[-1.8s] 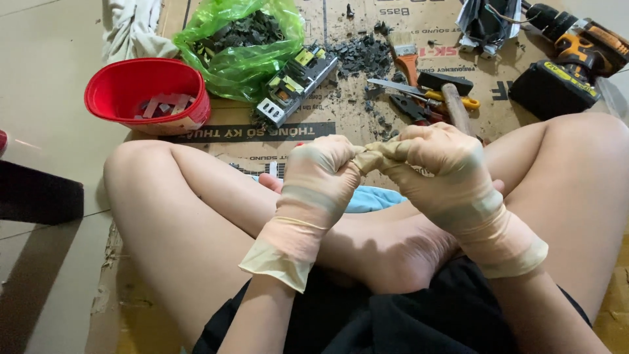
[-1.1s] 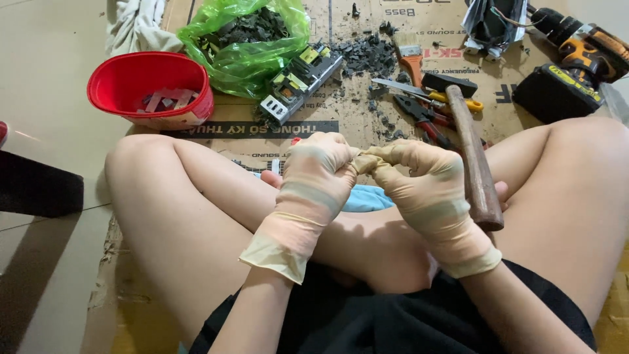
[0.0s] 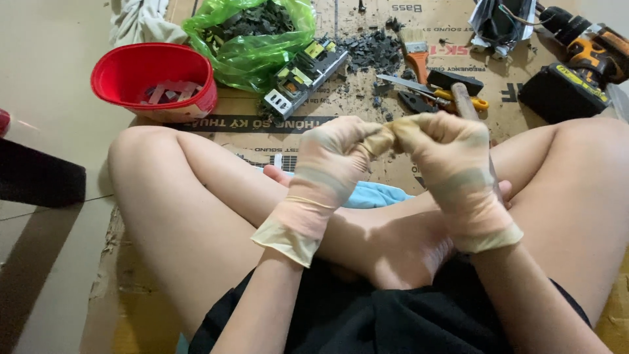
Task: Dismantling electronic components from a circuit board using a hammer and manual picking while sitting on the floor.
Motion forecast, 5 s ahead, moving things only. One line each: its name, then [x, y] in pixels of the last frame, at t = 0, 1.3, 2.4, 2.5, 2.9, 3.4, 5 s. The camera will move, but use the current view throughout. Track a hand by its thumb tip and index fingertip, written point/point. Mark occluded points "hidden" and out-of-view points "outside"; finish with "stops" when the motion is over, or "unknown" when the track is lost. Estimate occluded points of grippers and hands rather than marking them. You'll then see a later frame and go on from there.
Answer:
small copper coil component: [388, 126] [379, 124] [412, 117] [410, 117] [412, 121] [417, 117] [410, 134]
left hand: [392, 138]/[387, 136] [384, 138]/[374, 119] [422, 131]/[430, 104] [423, 130]/[427, 99] [399, 121]/[400, 109] [366, 108]/[364, 64] [398, 126]/[404, 125]
right hand: [394, 129]/[390, 127] [391, 139]/[392, 125] [422, 128]/[414, 112] [422, 126]/[411, 112] [411, 131]/[399, 126] [429, 122]/[420, 125] [423, 138]/[421, 122]

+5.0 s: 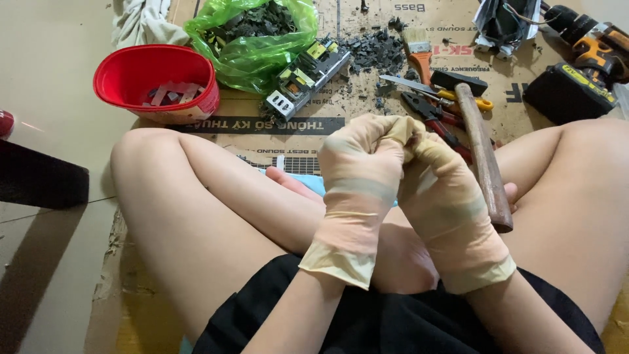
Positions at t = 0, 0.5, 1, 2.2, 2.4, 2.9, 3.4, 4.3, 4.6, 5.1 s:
small copper coil component: [416, 135] hidden hidden [365, 140] [371, 145] [346, 139] [346, 141] [339, 128] [348, 135] [352, 132]
yellow-handled knife: [436, 91] [436, 91] [436, 91] [436, 91] [436, 91] [441, 96] [457, 100] [406, 76] [379, 120] [374, 131]
left hand: [404, 127]/[410, 126] [396, 129]/[386, 131] [356, 119]/[360, 110] [376, 145]/[385, 161] [371, 147]/[381, 164] [333, 133]/[354, 146] [335, 134]/[356, 150] [328, 123]/[349, 133] [342, 137]/[347, 124] [348, 128]/[347, 120]
right hand: [429, 139]/[428, 122] [391, 140]/[389, 137] [395, 140]/[397, 116] [379, 155]/[373, 136] [386, 147]/[375, 144] [490, 109]/[494, 108] [488, 118]/[491, 120] [445, 141]/[423, 125] [386, 174]/[361, 149] [379, 133]/[370, 140]

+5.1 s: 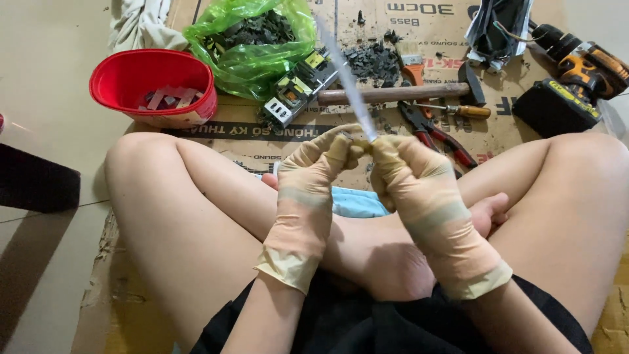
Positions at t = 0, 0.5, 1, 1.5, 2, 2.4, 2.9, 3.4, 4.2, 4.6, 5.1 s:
yellow-handled knife: [372, 139] [364, 150] [352, 158] [360, 151] [354, 158] [361, 148] [363, 162] [362, 167] [402, 135] [369, 157] [360, 154]
left hand: [347, 135]/[345, 127] [339, 138]/[348, 151] [335, 138]/[342, 148] [344, 144]/[348, 142] [340, 146]/[345, 141] [343, 146]/[354, 149] [341, 136]/[357, 148] [339, 141]/[356, 155] [358, 147]/[367, 132] [357, 153]/[353, 126] [354, 156]/[347, 135]
right hand: [377, 140]/[368, 147] [369, 158]/[352, 126] [355, 170]/[339, 130] [363, 163]/[345, 138] [360, 167]/[360, 172] [368, 155]/[351, 133] [368, 173]/[351, 135] [370, 173]/[359, 182] [404, 142]/[396, 112] [372, 173]/[357, 131] [368, 170]/[363, 136]

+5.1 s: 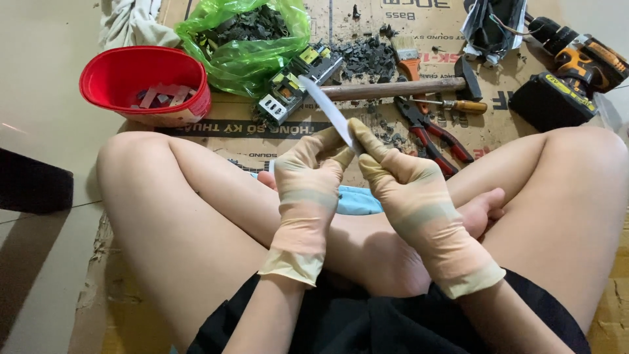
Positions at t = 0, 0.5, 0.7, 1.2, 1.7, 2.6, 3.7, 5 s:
small copper coil component: [350, 146] [353, 139] [353, 141] [352, 133] [355, 148] [363, 134] hidden [360, 136]
yellow-handled knife: [357, 150] [406, 151] [406, 134] [376, 150] [368, 158] [384, 148] [358, 161] [429, 116]
left hand: [351, 152]/[343, 131] [361, 152]/[353, 123] [364, 150]/[357, 128] [354, 141]/[353, 112] [362, 153]/[364, 129] [353, 138]/[358, 131] [344, 146]/[327, 151] [298, 164]/[324, 145]
right hand: [365, 167]/[359, 132] [385, 156]/[376, 151] [398, 141]/[381, 145] [382, 155]/[362, 110] [377, 163]/[351, 143] [392, 151]/[370, 124] [362, 174]/[356, 139] [419, 124]/[434, 112]

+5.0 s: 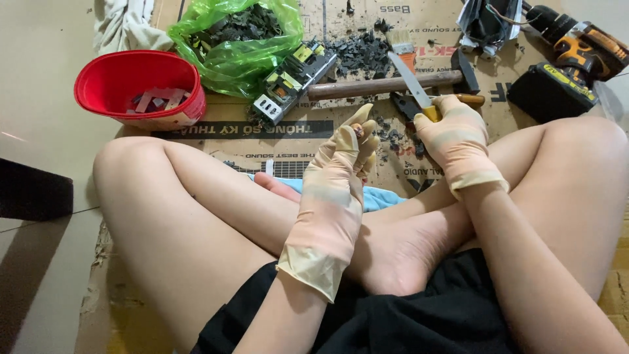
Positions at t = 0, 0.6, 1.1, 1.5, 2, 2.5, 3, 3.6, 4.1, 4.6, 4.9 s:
small copper coil component: [358, 130] [346, 119] [371, 126] [367, 134] [371, 139] [395, 134] [391, 136] [390, 137] [384, 140] stops
yellow-handled knife: [428, 107] [427, 103] [469, 100] stops
green circuit board with components: [294, 83] [294, 83] [294, 83] [294, 83] [294, 83] [294, 83] [304, 70] [308, 72] [305, 76] [297, 82] [296, 85]
left hand: [295, 160]/[321, 140] [249, 170]/[336, 126] [364, 126]/[363, 113] [384, 142]/[370, 114] [374, 145]/[357, 106] [291, 116]/[255, 98] [292, 111]/[266, 106] [289, 114]/[266, 108] [303, 106]/[275, 109] [274, 76]/[284, 102] [295, 87]/[280, 109]
right hand: [418, 116]/[433, 103] [429, 109]/[438, 105] [389, 109]/[383, 103] [381, 134]/[363, 128] [381, 143]/[370, 129] [392, 136]/[391, 141] [390, 133]/[391, 136] [389, 134]/[387, 139] [382, 139]/[379, 142] stops

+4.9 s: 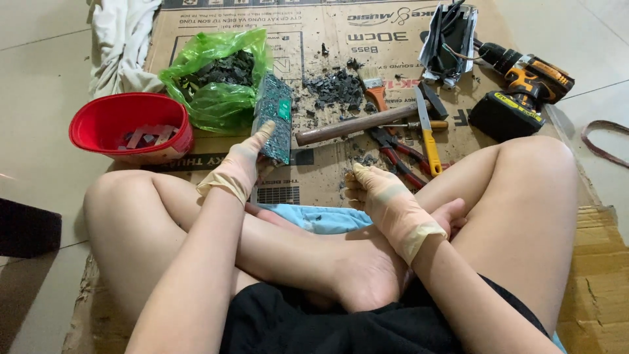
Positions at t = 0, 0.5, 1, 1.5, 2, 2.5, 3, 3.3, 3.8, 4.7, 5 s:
wooden-handled hammer: [371, 121] [371, 121] [371, 121] [371, 121] [371, 121] [371, 121] [371, 121] [357, 134] [372, 117] [331, 90] [321, 77]
green circuit board with components: [272, 119] [298, 128] [307, 136] [305, 137] [296, 133] [296, 133] [296, 133] [296, 133] [310, 116] [305, 116] [304, 119]
left hand: [272, 120]/[260, 140] [288, 136]/[276, 147] [292, 144]/[273, 160] [295, 152]/[271, 153] [328, 171]/[328, 169] [350, 184]/[352, 166] [322, 170]/[323, 163] [311, 157]/[311, 151] [315, 131]/[315, 123] [314, 130]/[309, 120] [303, 124]/[301, 117]
right hand: [350, 164]/[349, 170] [351, 168]/[351, 170] [351, 166]/[353, 167] [343, 163]/[352, 163] [356, 161]/[355, 167] [353, 162]/[349, 168] [357, 152]/[361, 160] [359, 133]/[379, 144] [380, 130]/[389, 135] [381, 106]/[373, 127] [366, 104]/[365, 116]

